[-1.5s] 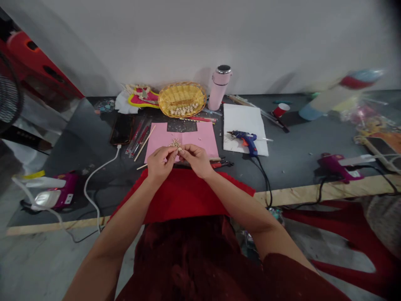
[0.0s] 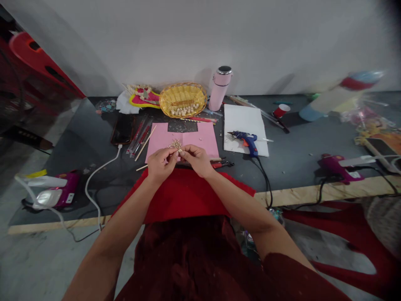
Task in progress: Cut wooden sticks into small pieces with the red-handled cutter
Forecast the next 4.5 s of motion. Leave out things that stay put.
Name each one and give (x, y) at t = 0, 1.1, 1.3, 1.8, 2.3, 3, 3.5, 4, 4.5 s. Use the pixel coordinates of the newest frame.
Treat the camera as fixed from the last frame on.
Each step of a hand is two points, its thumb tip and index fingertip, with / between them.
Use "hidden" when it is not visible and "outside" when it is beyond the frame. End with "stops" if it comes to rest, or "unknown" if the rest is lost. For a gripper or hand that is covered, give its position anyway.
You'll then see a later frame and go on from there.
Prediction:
red-handled cutter: (212, 165) (212, 165) (212, 165) (212, 165) (212, 165) (212, 165) (207, 164) (218, 145) (207, 143)
thin wooden stick: (158, 160) (157, 160) (157, 160) (157, 161) (156, 162) (149, 160) (150, 161) (146, 160) (149, 156)
left hand: (177, 155)/(178, 150) (177, 154)/(178, 150) (177, 154)/(178, 150) (177, 154)/(178, 151) (177, 153)/(178, 150) (169, 150)/(171, 147) (173, 151)/(173, 148) (164, 148)/(165, 143) (167, 149)/(168, 144)
right hand: (180, 153)/(180, 153) (180, 153)/(179, 154) (180, 153)/(179, 153) (180, 153)/(179, 153) (180, 153)/(179, 153) (194, 145)/(193, 146) (210, 169)/(208, 166) (221, 150)/(217, 150) (208, 147)/(205, 149)

